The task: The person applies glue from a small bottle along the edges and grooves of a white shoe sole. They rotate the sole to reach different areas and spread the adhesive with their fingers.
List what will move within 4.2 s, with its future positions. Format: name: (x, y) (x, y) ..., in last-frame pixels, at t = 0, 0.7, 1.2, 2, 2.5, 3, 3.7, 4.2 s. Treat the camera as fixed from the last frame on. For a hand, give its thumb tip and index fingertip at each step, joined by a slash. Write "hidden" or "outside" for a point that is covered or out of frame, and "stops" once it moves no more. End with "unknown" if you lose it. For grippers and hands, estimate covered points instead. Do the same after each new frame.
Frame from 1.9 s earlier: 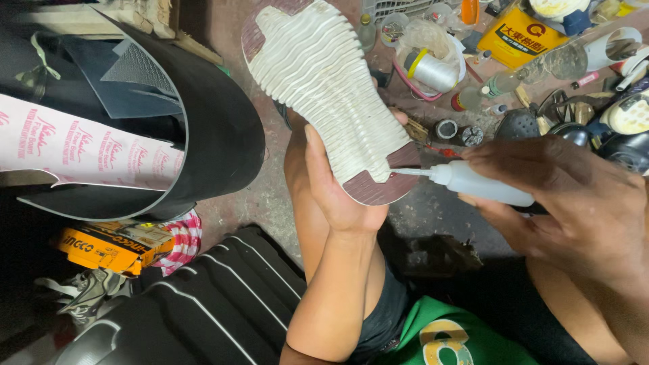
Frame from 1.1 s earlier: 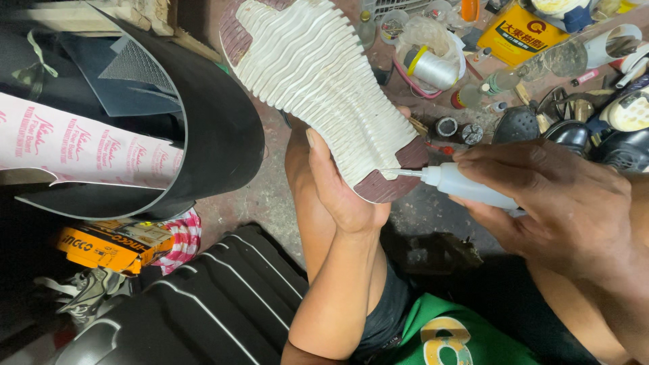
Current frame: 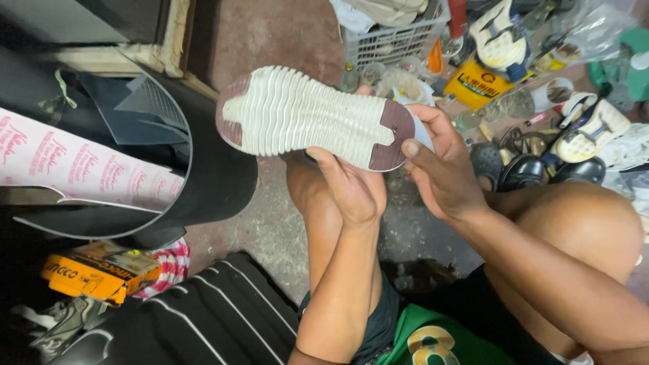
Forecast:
white shoe sole with maroon patches: (316, 117) (355, 123) (399, 149) (405, 168) (404, 166) (415, 153) (416, 181) (414, 162)
small translucent glue bottle: (418, 127) (470, 110) (465, 120) (455, 120) (456, 114) (466, 108) (458, 113) (461, 107)
left hand: (307, 148)/(328, 95) (373, 171)/(392, 169) (424, 166)/(413, 98) (407, 149)/(404, 113) (398, 137)/(403, 113) (450, 173)/(411, 105) (439, 155)/(417, 113) (439, 170)/(412, 131)
right hand: (407, 143)/(405, 110) (447, 138)/(461, 86) (442, 146)/(450, 102) (434, 156)/(441, 97) (432, 151)/(443, 91) (444, 138)/(452, 85) (434, 153)/(441, 90) (455, 126)/(447, 88)

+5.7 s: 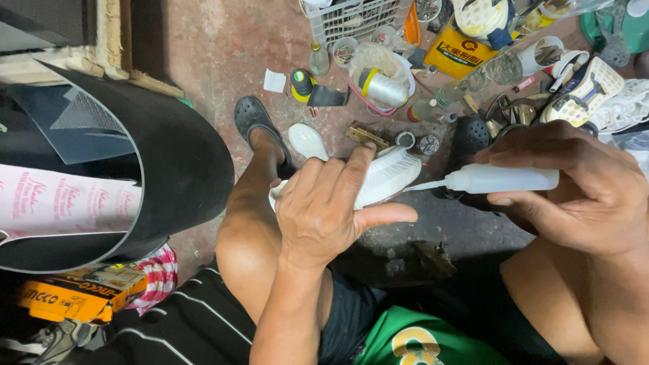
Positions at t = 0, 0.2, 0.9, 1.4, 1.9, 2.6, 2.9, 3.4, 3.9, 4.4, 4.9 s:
white shoe sole with maroon patches: (367, 182) (365, 182) (371, 180) (373, 179) (373, 179) (374, 170) (379, 168) (376, 162) (381, 170) (381, 164) (384, 137)
small translucent glue bottle: (497, 179) (496, 181) (487, 184) (487, 183) (498, 180) (484, 145) (469, 143) (448, 137) (439, 131) (442, 129) (446, 120)
left hand: (414, 207)/(362, 146) (410, 198)/(361, 145) (409, 193)/(364, 147) (410, 193)/(364, 147) (409, 194)/(364, 146) (410, 198)/(371, 138) (412, 199)/(373, 138) (413, 194)/(368, 138) (408, 188)/(378, 137) (406, 192)/(372, 133) (377, 162)/(353, 148)
right hand: (495, 191)/(505, 154) (498, 192)/(502, 155) (475, 203)/(487, 160) (476, 204)/(483, 162) (490, 198)/(500, 158) (478, 160)/(469, 134) (443, 164)/(453, 125) (421, 160)/(432, 119) (424, 160)/(415, 111) (430, 152)/(415, 114) (425, 138)/(420, 99)

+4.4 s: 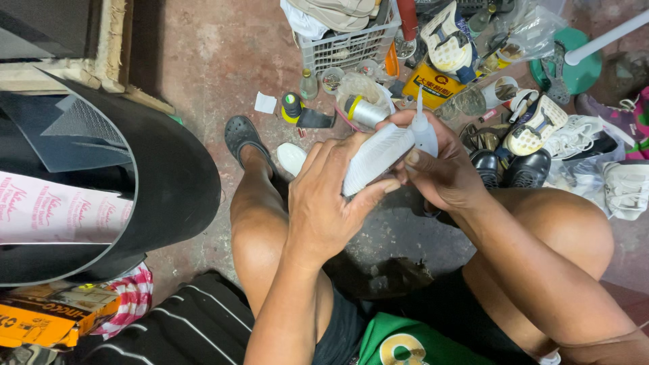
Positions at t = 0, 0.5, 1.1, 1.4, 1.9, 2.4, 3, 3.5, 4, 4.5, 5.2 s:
white shoe sole with maroon patches: (371, 162) (374, 138) (361, 136) (357, 136) (354, 137) (343, 157) (349, 164) (350, 164) (349, 164) (347, 162) (367, 169)
small translucent glue bottle: (423, 134) (427, 126) (415, 126) (413, 128) (430, 121) (475, 148) (449, 171) (443, 169) (440, 168) (438, 167) (444, 133)
left hand: (395, 184)/(365, 131) (370, 157)/(350, 143) (352, 149)/(332, 142) (345, 156)/(338, 158) (349, 152)/(317, 109) (356, 179)/(332, 137) (360, 185)/(341, 142) (362, 186)/(342, 143) (361, 185)/(341, 142) (360, 184)/(340, 141) (368, 182)/(349, 151)
right hand: (413, 153)/(400, 121) (409, 140)/(404, 108) (394, 136)/(391, 104) (390, 139)/(386, 108) (409, 131)/(402, 101) (466, 162)/(478, 128) (438, 176)/(444, 151) (433, 176)/(437, 150) (432, 169)/(436, 149) (430, 169)/(435, 148) (431, 145)/(440, 123)

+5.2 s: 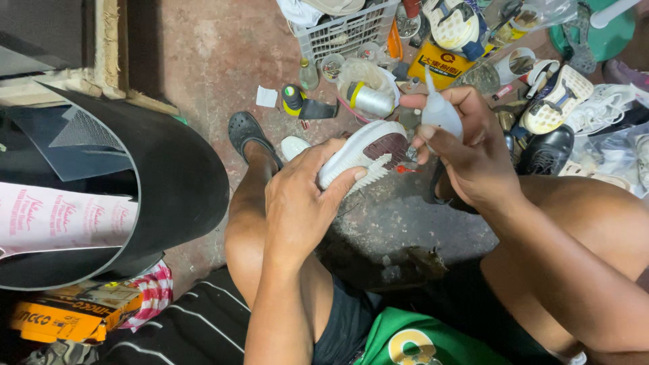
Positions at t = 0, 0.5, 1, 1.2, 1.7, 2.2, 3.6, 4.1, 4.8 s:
white shoe sole with maroon patches: (360, 157) (362, 153) (365, 154) (366, 158) (369, 160) (371, 158) (354, 183) (385, 194) (400, 184)
small translucent glue bottle: (440, 117) (433, 118) (436, 122) (438, 124) (439, 127) (438, 119) (435, 96) (410, 128) (422, 123)
left hand: (362, 171)/(341, 140) (372, 167)/(348, 128) (376, 166)/(356, 139) (378, 171)/(358, 136) (379, 170)/(364, 142) (368, 163)/(361, 137) (313, 147)/(329, 136) (310, 152)/(357, 109) (382, 168)/(371, 129)
right hand: (427, 129)/(436, 106) (401, 140)/(415, 110) (402, 150)/(405, 112) (403, 152)/(409, 113) (397, 159)/(403, 121) (407, 154)/(403, 110) (417, 110)/(405, 98) (399, 154)/(381, 125) (402, 141)/(400, 125)

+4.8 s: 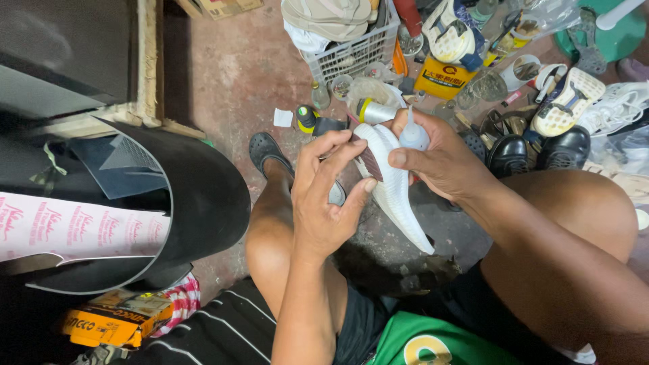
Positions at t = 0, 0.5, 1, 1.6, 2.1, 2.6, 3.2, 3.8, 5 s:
white shoe sole with maroon patches: (393, 195) (402, 202) (417, 203) (418, 209) (423, 212) (424, 212) (420, 212) (396, 202) (389, 227)
small translucent glue bottle: (414, 137) (413, 149) (412, 151) (412, 143) (405, 147) (405, 147) (409, 141) (414, 144) (379, 176)
left hand: (374, 181)/(358, 147) (381, 197)/(356, 166) (387, 198)/(360, 171) (384, 193)/(377, 165) (387, 197)/(377, 182) (388, 198)/(380, 181) (381, 194)/(357, 152) (357, 167)/(345, 152) (355, 236)/(338, 199)
right hand: (394, 155)/(395, 140) (394, 173)/(396, 160) (395, 178)/(399, 166) (395, 164)/(393, 157) (391, 167)/(383, 165) (390, 167)/(385, 166) (392, 160)/(389, 163) (394, 169)/(385, 158) (376, 214)/(378, 193)

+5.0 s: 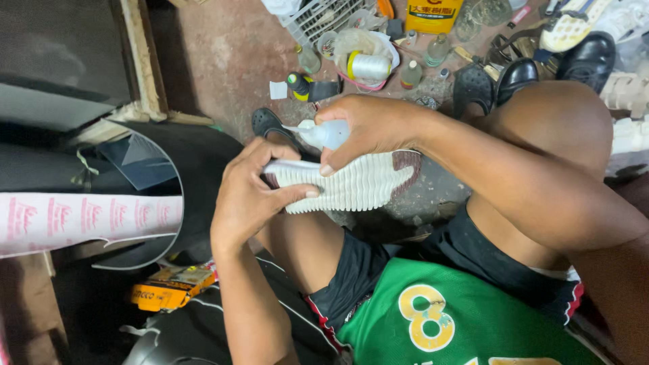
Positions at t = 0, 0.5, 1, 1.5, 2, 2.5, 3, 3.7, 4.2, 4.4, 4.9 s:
white shoe sole with maroon patches: (345, 182) (345, 173) (348, 168) (306, 176) (302, 186) (307, 187) (305, 183) (306, 183) (305, 180) (300, 178) (297, 173)
small translucent glue bottle: (327, 134) (367, 102) (402, 69) (395, 122) (385, 133) (377, 137) (377, 135) (377, 132) (387, 88) (361, 105) (343, 121)
left hand: (313, 196)/(292, 162) (315, 198)/(310, 174) (343, 165)/(337, 153) (312, 185)/(299, 169) (307, 185)/(297, 170) (311, 184)/(298, 167) (312, 182)/(299, 165) (311, 184)/(297, 169) (302, 187)/(290, 171) (301, 189)/(285, 171) (291, 185)/(279, 163)
right hand: (327, 172)/(330, 151) (362, 144)/(366, 122) (384, 107)/(393, 86) (404, 146)/(382, 112) (387, 155)/(369, 119) (382, 155)/(362, 122) (387, 157)/(363, 123) (389, 149)/(362, 118) (385, 103)/(382, 72) (354, 138)/(343, 90) (330, 153)/(319, 103)

